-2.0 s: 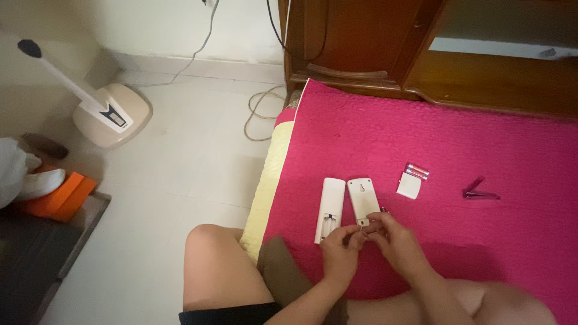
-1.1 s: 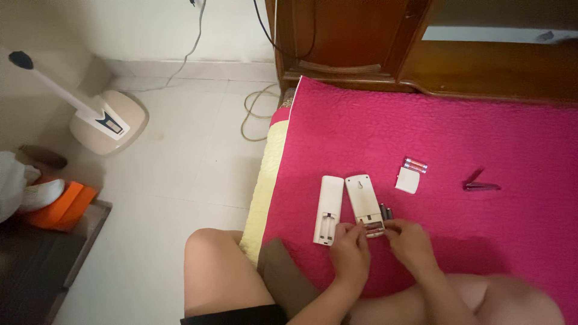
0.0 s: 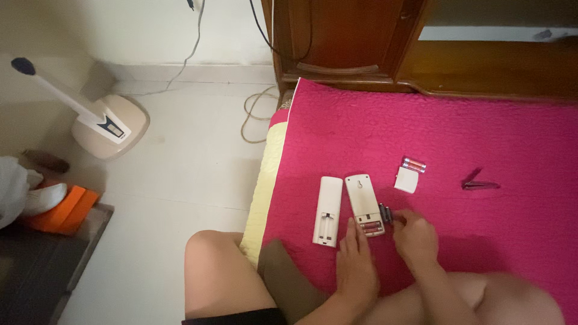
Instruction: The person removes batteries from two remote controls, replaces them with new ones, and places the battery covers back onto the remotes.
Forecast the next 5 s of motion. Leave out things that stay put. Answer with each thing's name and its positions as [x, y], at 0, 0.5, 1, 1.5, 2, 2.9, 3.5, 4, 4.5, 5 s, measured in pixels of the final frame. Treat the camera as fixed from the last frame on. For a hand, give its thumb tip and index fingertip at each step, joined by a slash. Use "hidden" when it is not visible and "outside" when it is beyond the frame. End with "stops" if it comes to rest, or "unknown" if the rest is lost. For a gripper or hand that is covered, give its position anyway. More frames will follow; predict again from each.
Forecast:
black battery: [389, 213] [386, 209] [343, 224] [327, 235] [321, 227] [320, 227] [315, 232] [314, 233] [313, 227] [316, 220]
left hand: [370, 258]/[358, 226] [365, 267]/[365, 229] [339, 262]/[326, 227] [322, 254]/[309, 230] [320, 257]/[313, 236] [318, 255]/[311, 234] [311, 247]/[311, 242] [309, 248]/[302, 234] [309, 253]/[307, 237] [333, 249]/[324, 224]
right hand: [396, 219]/[395, 212] [392, 219]/[396, 213] [349, 231]/[342, 214] [333, 238]/[331, 231] [330, 220]/[327, 214] [322, 228]/[325, 219] [316, 234]/[317, 227] [319, 242]/[319, 232] [313, 238]/[324, 237] [333, 228]/[332, 226]

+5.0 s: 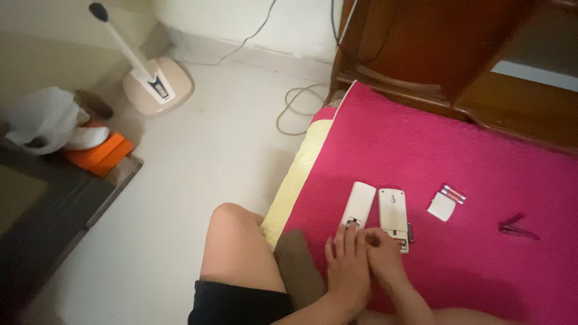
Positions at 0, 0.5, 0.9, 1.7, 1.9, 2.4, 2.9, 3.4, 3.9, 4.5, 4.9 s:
slim white remote control: [356, 215] [358, 216] [358, 216] [360, 216] [358, 216] [356, 216] [357, 218] [357, 217] [363, 218] [366, 215] [370, 210]
black battery: [410, 232] [410, 232] [415, 233] [368, 228] [360, 231] [355, 228] [356, 229] [358, 230] [369, 229] stops
left hand: [363, 258]/[359, 230] [418, 263]/[420, 232] [406, 267]/[412, 239] [360, 272]/[359, 245] [360, 275]/[357, 247] [358, 277]/[354, 255] [359, 280]/[355, 256] [358, 275]/[353, 247] [358, 262]/[356, 236] [365, 250]/[366, 224] [369, 242]/[371, 218]
right hand: [362, 238]/[361, 236] [425, 236]/[424, 234] [413, 238]/[415, 228] [371, 230]/[372, 221] [361, 232]/[364, 222] [355, 234]/[359, 226] [356, 240]/[359, 231] [358, 246]/[357, 233] [383, 236]/[389, 228] [381, 246]/[401, 224] [382, 244]/[401, 225]

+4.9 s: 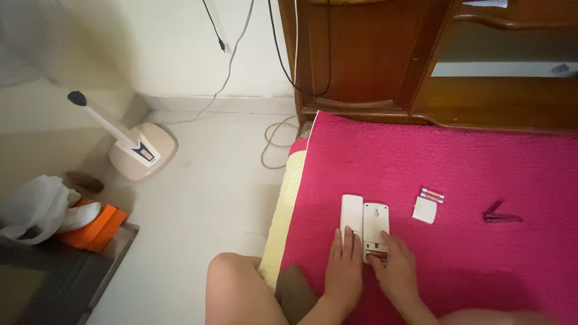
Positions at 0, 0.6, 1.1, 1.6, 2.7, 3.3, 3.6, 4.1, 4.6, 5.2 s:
left hand: [357, 259]/[354, 236] [362, 271]/[351, 237] [360, 280]/[344, 241] [370, 301]/[343, 255] [364, 274]/[337, 245] [367, 286]/[367, 269] [366, 290]/[363, 263] [371, 275]/[369, 262] [370, 267]/[370, 264] [374, 268]/[372, 263]
right hand: [371, 258]/[384, 234] [377, 257]/[395, 223] [391, 261]/[401, 238] [390, 257]/[392, 245] [382, 255]/[380, 247] [386, 262]/[394, 253] [394, 263]/[395, 257] [397, 267]/[394, 259] [399, 267]/[397, 258] [398, 269]/[395, 264]

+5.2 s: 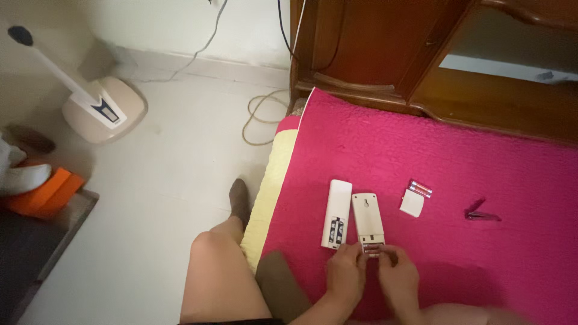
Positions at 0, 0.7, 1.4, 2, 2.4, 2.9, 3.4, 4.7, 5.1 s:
left hand: [365, 254]/[363, 249] [366, 259]/[362, 239] [370, 256]/[363, 235] [376, 253]/[364, 226] [374, 252]/[363, 224] [374, 253]/[364, 224] [377, 258]/[365, 229] [376, 254]/[365, 224] [371, 258]/[362, 228]
right hand: [384, 256]/[381, 251] [385, 252]/[388, 246] [391, 252]/[391, 245] [386, 256]/[386, 248] [391, 255]/[385, 247] [387, 256]/[387, 249] [385, 264]/[384, 257] [394, 251]/[396, 246] [380, 251]/[390, 241]

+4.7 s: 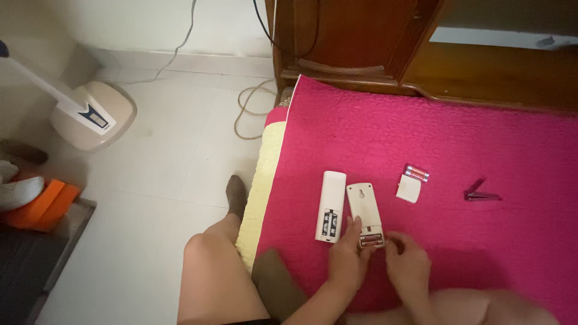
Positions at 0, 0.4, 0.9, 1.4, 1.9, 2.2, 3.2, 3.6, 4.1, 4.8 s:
red and silver battery: [371, 237] [372, 239] [371, 239] [369, 239] [367, 239] [370, 239] [371, 240] [371, 239] [370, 234] [402, 225]
left hand: [371, 245]/[358, 216] [365, 250]/[355, 220] [358, 251]/[354, 221] [358, 250]/[355, 221] [359, 245]/[354, 219] [358, 245]/[354, 220] [355, 240]/[356, 215] [359, 241]/[353, 220] [367, 240]/[349, 222] [376, 254]/[376, 239]
right hand: [389, 241]/[391, 235] [375, 242]/[384, 231] [366, 241]/[379, 237] [365, 240]/[381, 239] [377, 238]/[384, 232] [385, 242]/[387, 235] [382, 243]/[386, 233] [372, 244]/[379, 232] [375, 237]/[378, 228] [399, 220]/[410, 217]

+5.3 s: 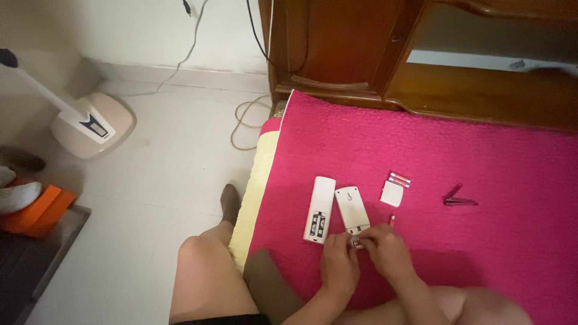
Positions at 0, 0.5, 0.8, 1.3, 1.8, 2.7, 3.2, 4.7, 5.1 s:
left hand: [354, 248]/[350, 236] [346, 240]/[345, 235] [351, 241]/[344, 233] [353, 242]/[346, 237] [346, 242]/[344, 238] [353, 249]/[359, 240] [364, 241]/[351, 235] [353, 241]/[348, 240] [354, 245]/[348, 241]
right hand: [361, 241]/[361, 238] [371, 238]/[372, 233] [372, 240]/[372, 236] [369, 240]/[365, 238] [379, 240]/[378, 237] [380, 248]/[378, 242] [378, 245]/[380, 240] [360, 250]/[360, 240] [357, 246]/[359, 242]

